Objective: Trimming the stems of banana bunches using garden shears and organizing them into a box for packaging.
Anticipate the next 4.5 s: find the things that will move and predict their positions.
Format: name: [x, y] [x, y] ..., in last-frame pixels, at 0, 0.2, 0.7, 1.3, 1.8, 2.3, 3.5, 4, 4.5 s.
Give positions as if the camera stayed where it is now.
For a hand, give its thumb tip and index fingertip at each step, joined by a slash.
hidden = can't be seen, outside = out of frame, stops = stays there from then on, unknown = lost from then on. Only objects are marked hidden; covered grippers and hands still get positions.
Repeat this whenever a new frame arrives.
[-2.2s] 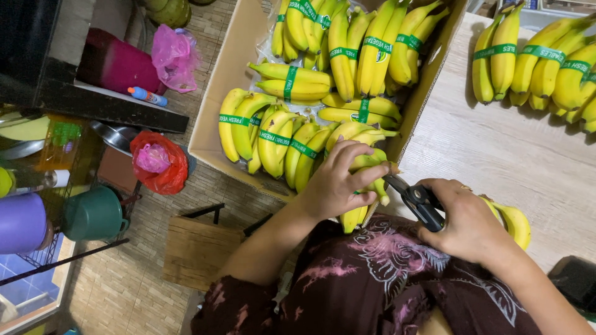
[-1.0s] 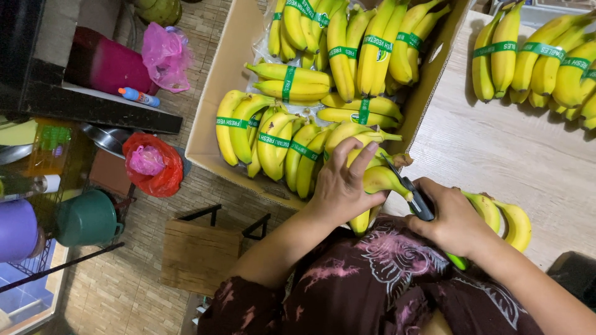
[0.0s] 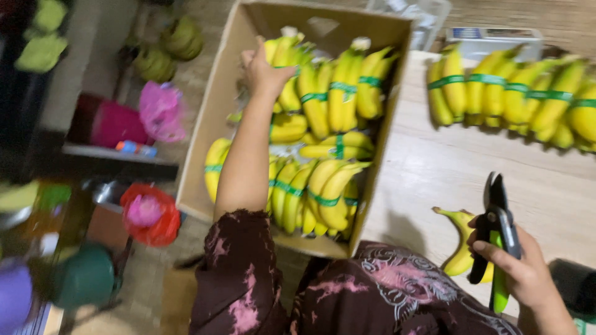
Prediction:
black and green garden shears: [498, 226] [515, 245] [529, 262] [545, 221] [407, 165] [366, 170] [393, 204] [386, 212] [431, 236]
banana bunch with green tape: [280, 58] [291, 54] [287, 67] stops
banana bunch with green tape: [447, 86] [447, 86] [441, 86] [464, 95] [334, 168] [302, 181] [312, 225] [308, 227] [335, 271]
left hand: [295, 69]/[260, 38] [316, 45]/[286, 9] [465, 79]/[411, 88] [479, 102]/[435, 75] [350, 175]/[305, 132] [324, 189]/[275, 153] [305, 242]/[331, 185] [295, 242]/[335, 197] [311, 272]/[359, 269]
right hand: [479, 248]/[476, 226] [492, 268]/[489, 248] [501, 281]/[504, 260] [514, 235]/[529, 209] [403, 194]/[410, 144] [368, 200]/[367, 153] [401, 233]/[377, 210] [397, 234]/[378, 218] [456, 263]/[407, 243]

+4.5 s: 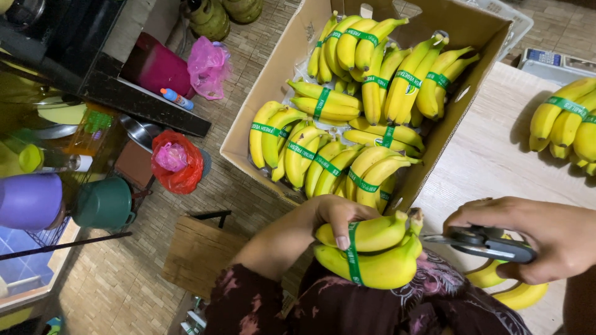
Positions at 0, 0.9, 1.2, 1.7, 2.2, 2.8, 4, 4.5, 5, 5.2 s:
black and green garden shears: [480, 242] [440, 237] [434, 239] [503, 200] [547, 266] [590, 327] [456, 163] [393, 163] [411, 173] [412, 178]
banana bunch with green tape: [366, 251] [369, 247] [367, 246] [338, 169] [312, 65] [322, 67] stops
banana bunch with green tape: [561, 114] [561, 114] [561, 114] [561, 114] [561, 114] [540, 113] [399, 166] [343, 179] [339, 190] [343, 193]
left hand: [342, 246]/[391, 256] [339, 243]/[402, 253] [335, 242]/[401, 260] [346, 143]/[340, 139] [318, 52]/[285, 45] [560, 115]/[514, 95] [425, 181]/[404, 146] [365, 193]/[345, 164] [355, 204]/[346, 163] [357, 214]/[349, 163]
right hand: [500, 275]/[450, 244] [459, 270]/[409, 234] [444, 267]/[410, 248] [493, 238]/[465, 202] [524, 289]/[511, 249] [560, 334]/[558, 300] [446, 193]/[469, 139] [391, 187]/[407, 150] [410, 200]/[413, 154] [415, 209]/[411, 159]

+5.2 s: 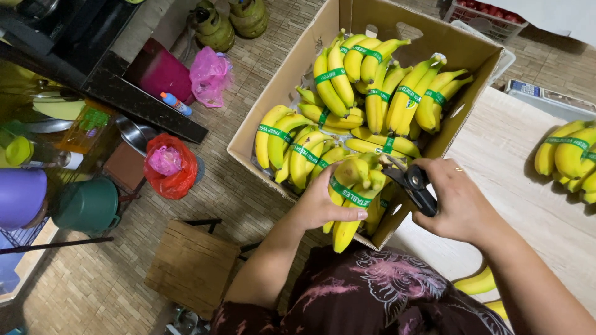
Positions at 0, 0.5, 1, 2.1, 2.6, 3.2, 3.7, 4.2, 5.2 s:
black and green garden shears: [415, 184] [413, 185] [496, 217] outside [563, 207] [427, 176] [458, 178] [441, 192] [449, 189]
banana bunch with green tape: [352, 194] [357, 194] [381, 94] [433, 95] stops
banana bunch with green tape: [566, 149] [566, 149] [566, 149] [566, 152] [500, 168] [364, 158] [359, 167] [368, 181] [361, 184]
left hand: [365, 214]/[357, 167] [370, 219]/[356, 168] [396, 115]/[365, 86] [551, 166]/[517, 152] [488, 191]/[472, 155] [373, 186]/[333, 146] [339, 197]/[355, 139] [343, 203]/[363, 157] [338, 192]/[354, 162]
right hand: [417, 214]/[415, 166] [407, 210]/[416, 174] [473, 231]/[483, 210] outside [534, 228]/[573, 193] [415, 202]/[426, 170] [463, 207]/[459, 147] [449, 221]/[447, 171] [460, 219]/[455, 172]

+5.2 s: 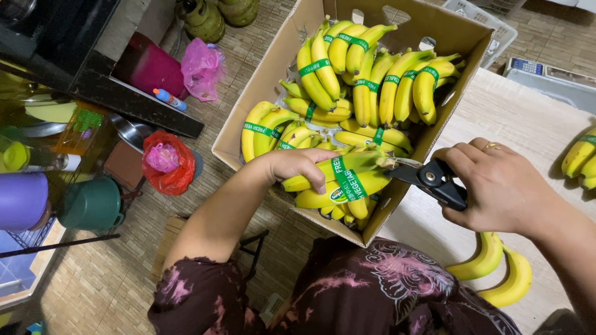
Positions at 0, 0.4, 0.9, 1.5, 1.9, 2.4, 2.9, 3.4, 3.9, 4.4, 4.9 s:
black and green garden shears: [434, 180] [426, 172] [500, 169] [545, 304] outside outside [462, 165] [404, 150] [417, 160] [402, 176] [396, 178]
banana bunch with green tape: [343, 179] [342, 176] [325, 101] [377, 71] stops
banana bunch with green tape: [582, 154] [582, 154] [582, 154] [582, 154] [580, 142] [552, 163] [393, 142] [334, 140] [342, 169] [324, 178] [323, 177]
left hand: [321, 187]/[339, 155] [326, 188]/[346, 160] [325, 123]/[311, 86] [512, 99]/[517, 55] [594, 163]/[546, 137] [545, 187]/[535, 139] [385, 172]/[370, 114] [333, 169]/[311, 117] [333, 194]/[341, 139] [308, 201]/[324, 151] [305, 197]/[322, 151]
right hand: [446, 210]/[440, 162] [433, 200]/[443, 171] [475, 191]/[489, 169] [514, 304]/[524, 293] outside [561, 316]/outside [448, 189]/[483, 149] [395, 174]/[417, 144] [418, 190]/[422, 148] [406, 205]/[400, 170] [400, 203]/[396, 179]

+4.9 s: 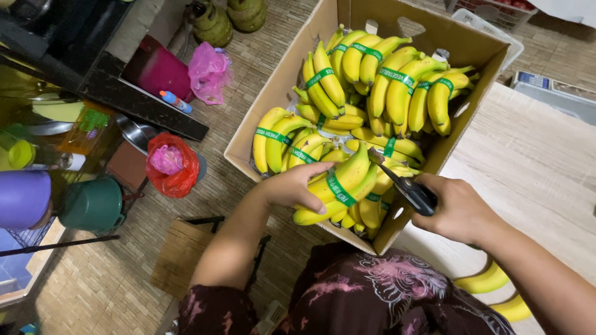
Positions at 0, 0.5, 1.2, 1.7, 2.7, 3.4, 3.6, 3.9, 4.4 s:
black and green garden shears: [413, 193] [443, 220] [439, 251] [448, 255] [443, 176] [527, 180] [574, 245] outside outside
banana bunch with green tape: [339, 190] [338, 233] [353, 259] [354, 260] [380, 221] [355, 107] [367, 130] [384, 139] [368, 133]
left hand: [322, 210]/[337, 163] [301, 236]/[349, 231] [320, 258]/[357, 261] [325, 263]/[358, 262] [367, 246]/[378, 188] [354, 136]/[343, 87] [347, 149]/[377, 109] [398, 143]/[415, 114] outside/[592, 184]
right hand: [417, 218]/[412, 193] [445, 254]/[415, 210] [456, 286]/[408, 246] [454, 287]/[441, 267] [412, 194]/[426, 174] [502, 201]/[491, 173] [538, 265]/[532, 231] outside/[559, 294] outside

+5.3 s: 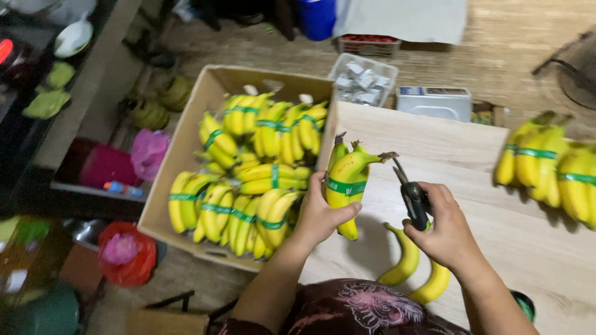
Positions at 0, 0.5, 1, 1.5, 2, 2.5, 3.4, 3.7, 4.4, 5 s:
black and green garden shears: [413, 198] [321, 197] [329, 187] [329, 194] [324, 198] [321, 198] [312, 197] [350, 197] [463, 286] outside
banana bunch with green tape: [347, 184] [252, 203] [249, 203] [251, 211] [248, 211] [249, 210] [254, 206] [237, 191] [235, 89] [231, 106]
left hand: [356, 206]/[325, 173] [269, 221]/[234, 198] [267, 219]/[230, 195] [264, 234]/[241, 200] [263, 231]/[229, 202] [265, 232]/[233, 201] [273, 227]/[239, 198] [259, 213]/[225, 186] [249, 99]/[221, 82] [539, 168]/[501, 153]
right hand: [405, 225]/[414, 185] [321, 222]/[319, 185] [332, 214]/[333, 176] [340, 220]/[334, 177] [332, 226]/[329, 186] [329, 223]/[328, 189] [314, 223]/[321, 192] [345, 221]/[349, 190] [440, 297]/[456, 278] outside

